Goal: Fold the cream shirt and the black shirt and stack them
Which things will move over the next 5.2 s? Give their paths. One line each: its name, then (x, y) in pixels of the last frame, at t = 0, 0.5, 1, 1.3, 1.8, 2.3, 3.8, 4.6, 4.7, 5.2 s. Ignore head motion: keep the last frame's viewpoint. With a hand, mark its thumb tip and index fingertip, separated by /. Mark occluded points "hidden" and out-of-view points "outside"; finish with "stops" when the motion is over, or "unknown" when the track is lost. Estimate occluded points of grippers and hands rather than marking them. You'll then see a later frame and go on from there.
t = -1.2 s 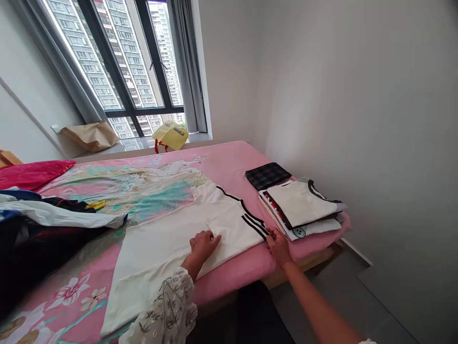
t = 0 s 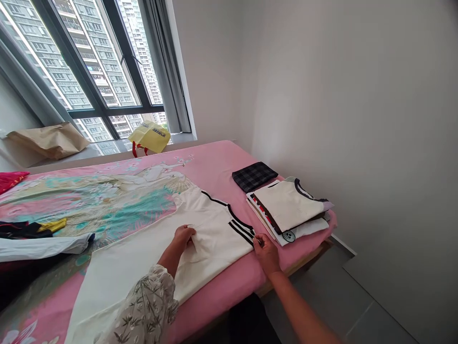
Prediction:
cream shirt with black trim: (170, 253) (171, 248) (173, 243) (171, 243) (172, 247) (171, 261) (166, 273) (165, 274) stops
left hand: (197, 227)/(196, 230) (213, 225)/(210, 215) (216, 226)/(213, 215) (210, 223)/(202, 222) (199, 232)/(194, 232) (145, 304)/(151, 294) outside outside outside outside/(146, 331)

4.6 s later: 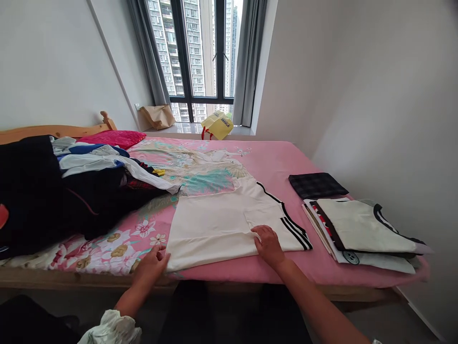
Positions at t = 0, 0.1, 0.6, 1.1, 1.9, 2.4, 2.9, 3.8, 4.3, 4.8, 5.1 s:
cream shirt with black trim: (230, 226) (231, 226) (227, 226) (229, 224) (227, 222) (225, 225) (228, 219) (229, 235) stops
left hand: (170, 254)/(167, 252) (175, 251)/(176, 246) (215, 275)/(212, 254) (190, 250)/(183, 236) (189, 198)/(189, 194) (188, 199)/(189, 195) (182, 199)/(183, 200) (175, 236)/(180, 233) (179, 210)/(179, 209) (171, 235)/(178, 230) (182, 241)/(188, 229)
right hand: (259, 239)/(252, 233) (259, 239)/(253, 235) (272, 254)/(267, 249) (262, 234)/(259, 227) (255, 193)/(256, 188) (248, 183)/(252, 176) (263, 171)/(264, 168) (275, 240)/(265, 228) (274, 206)/(269, 204) (274, 236)/(268, 235) (274, 241)/(266, 236)

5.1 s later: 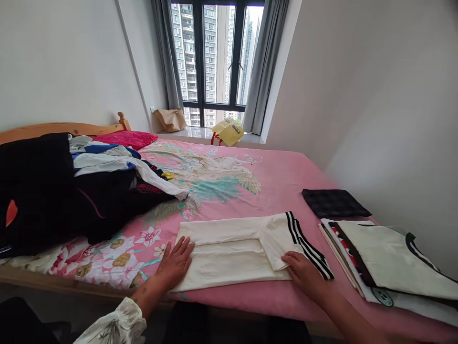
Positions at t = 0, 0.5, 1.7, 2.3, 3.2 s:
cream shirt with black trim: (240, 251) (238, 251) (242, 246) (242, 244) (244, 240)
left hand: (189, 255)/(195, 241) (253, 276)/(255, 251) (246, 239)/(251, 232) (216, 237)/(221, 228) (247, 236)/(248, 233)
right hand: (291, 265)/(281, 257) (297, 256)/(292, 255) (297, 241)/(295, 232) (283, 251)/(281, 241) (283, 230)/(279, 225)

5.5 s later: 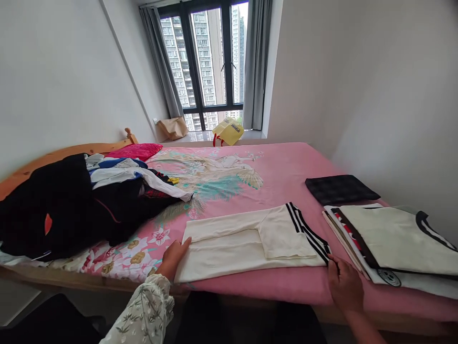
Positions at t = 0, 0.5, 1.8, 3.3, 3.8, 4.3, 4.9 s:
cream shirt with black trim: (247, 244) (247, 244) (276, 225) (278, 229) (280, 234) stops
right hand: (332, 263)/(329, 256) (332, 264)/(329, 257) (337, 257)/(337, 248) (339, 260)/(339, 251) stops

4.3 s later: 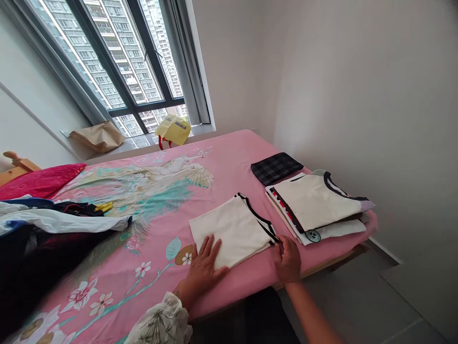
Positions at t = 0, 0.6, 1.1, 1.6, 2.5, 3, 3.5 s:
cream shirt with black trim: (230, 233) (230, 236) (194, 191) (187, 263) (185, 268) stops
left hand: (225, 265)/(220, 240) (204, 235)/(209, 238) (193, 170)/(195, 182) (181, 329)/(194, 300) (144, 340)/(145, 316) (138, 324)/(144, 321) (141, 327)/(149, 321)
right hand: (278, 245)/(277, 236) (278, 245)/(279, 236) (278, 244)/(277, 236) (277, 247)/(277, 239) (231, 295)/(232, 288) (216, 299)/(220, 299) (212, 295)/(215, 297)

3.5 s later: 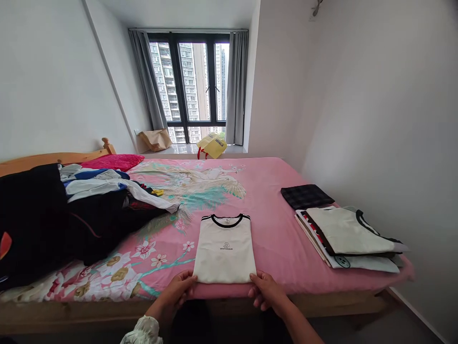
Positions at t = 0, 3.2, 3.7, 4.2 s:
cream shirt with black trim: (225, 249) (362, 230) (360, 230) (347, 232)
left hand: (199, 275)/(199, 277) (341, 221)/(329, 212) (345, 221)/(327, 212) (322, 209)/(321, 208)

